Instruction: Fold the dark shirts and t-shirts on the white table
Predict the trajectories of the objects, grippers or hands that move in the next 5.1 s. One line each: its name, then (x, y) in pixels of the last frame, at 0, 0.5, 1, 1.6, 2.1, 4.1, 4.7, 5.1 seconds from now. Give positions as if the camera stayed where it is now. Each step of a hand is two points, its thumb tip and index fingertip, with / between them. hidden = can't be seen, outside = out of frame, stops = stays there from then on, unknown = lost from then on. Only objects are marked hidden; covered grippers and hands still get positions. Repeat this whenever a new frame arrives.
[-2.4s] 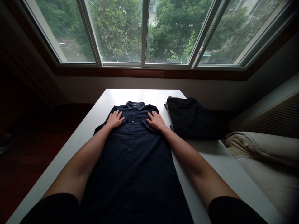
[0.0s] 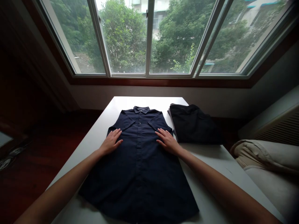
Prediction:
left hand: (121, 139)/(122, 130) (97, 189)/(104, 170) (110, 220)/(122, 197) (75, 195)/(92, 190) (81, 193)/(92, 188) (95, 128)/(95, 128) (113, 126)/(112, 128) (124, 130)/(122, 129)
right hand: (156, 139)/(154, 131) (178, 177)/(171, 162) (188, 221)/(174, 196) (192, 201)/(181, 187) (187, 192)/(175, 183) (184, 128)/(184, 129) (167, 129)/(167, 130) (164, 134)/(160, 129)

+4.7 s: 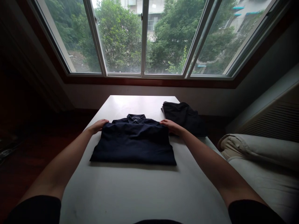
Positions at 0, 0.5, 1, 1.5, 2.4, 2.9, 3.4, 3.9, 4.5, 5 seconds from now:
left hand: (111, 122)/(110, 124) (121, 125)/(119, 125) (121, 129)/(122, 128) unknown
right hand: (160, 123)/(161, 124) (157, 128)/(153, 124) (152, 122)/(156, 125) (147, 131)/(149, 131) (148, 124)/(152, 124) unknown

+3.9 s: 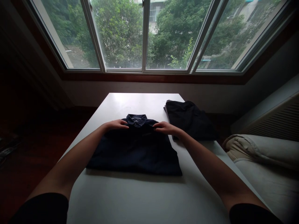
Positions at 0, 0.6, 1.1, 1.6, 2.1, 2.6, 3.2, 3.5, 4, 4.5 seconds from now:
navy button-up shirt: (135, 147) (135, 146) (136, 146) (136, 140) (135, 138) stops
left hand: (128, 129)/(128, 127) (125, 124)/(128, 123) (129, 127)/(131, 122) (128, 117)/(133, 112) (123, 116)/(121, 117) (116, 118)/(116, 117) (113, 121)/(111, 120) (112, 120)/(111, 118) (117, 118)/(116, 114) (125, 124)/(124, 119)
right hand: (154, 130)/(153, 129) (150, 125)/(149, 126) (147, 123)/(146, 124) (147, 117)/(146, 119) (151, 117)/(155, 120) (159, 117)/(163, 117) (161, 120)/(163, 119) (162, 121)/(165, 120) (149, 121)/(148, 118) (148, 125)/(153, 119)

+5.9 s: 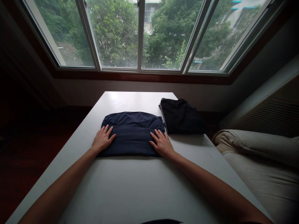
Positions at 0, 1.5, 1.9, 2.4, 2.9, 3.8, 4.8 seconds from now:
navy button-up shirt: (133, 134) (133, 134) (133, 134) (133, 134) (133, 134) (134, 135) (133, 156)
left hand: (115, 135)/(112, 127) (115, 140)/(115, 133) (114, 141)/(114, 134) (114, 140)/(115, 134) (119, 139)/(119, 133) (118, 124)/(114, 119) (131, 143)/(133, 135)
right hand: (151, 142)/(151, 133) (150, 140)/(150, 132) (151, 141)/(151, 133) (151, 140)/(151, 133) (144, 133)/(144, 126) (149, 123)/(153, 118) (140, 139)/(139, 131)

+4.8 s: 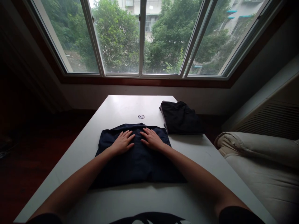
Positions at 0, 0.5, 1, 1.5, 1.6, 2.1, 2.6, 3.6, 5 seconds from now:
navy button-up shirt: (135, 156) (135, 150) (134, 150) (130, 141) (130, 141) (132, 142) (132, 142) (141, 134) (141, 137)
left hand: (134, 143)/(135, 135) (136, 127)/(134, 121) (131, 127)/(131, 127) (121, 118)/(121, 119) (121, 118)/(121, 120) (118, 124)/(118, 125) (116, 122)/(115, 122) (103, 106)/(98, 98) (137, 134)/(135, 127)
right hand: (142, 139)/(141, 131) (140, 132)/(140, 125) (141, 173)/(137, 161) (148, 152)/(147, 142) (149, 148)/(149, 138) (151, 136)/(154, 128) (147, 136)/(145, 132) (180, 113)/(182, 107) (146, 136)/(145, 129)

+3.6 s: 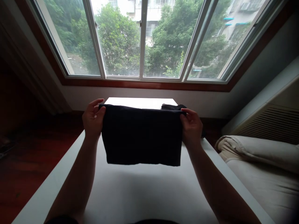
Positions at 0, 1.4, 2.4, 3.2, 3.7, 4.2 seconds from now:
left hand: (106, 108)/(102, 100) (138, 136)/(136, 129) (124, 130)/(118, 124) (142, 140)/(141, 132) (131, 134)/(127, 127) (128, 129)/(126, 128)
right hand: (180, 115)/(182, 110) (147, 138)/(145, 131) (148, 134)/(149, 127) (148, 137)/(146, 131) (152, 134)/(152, 127) (157, 133)/(156, 131)

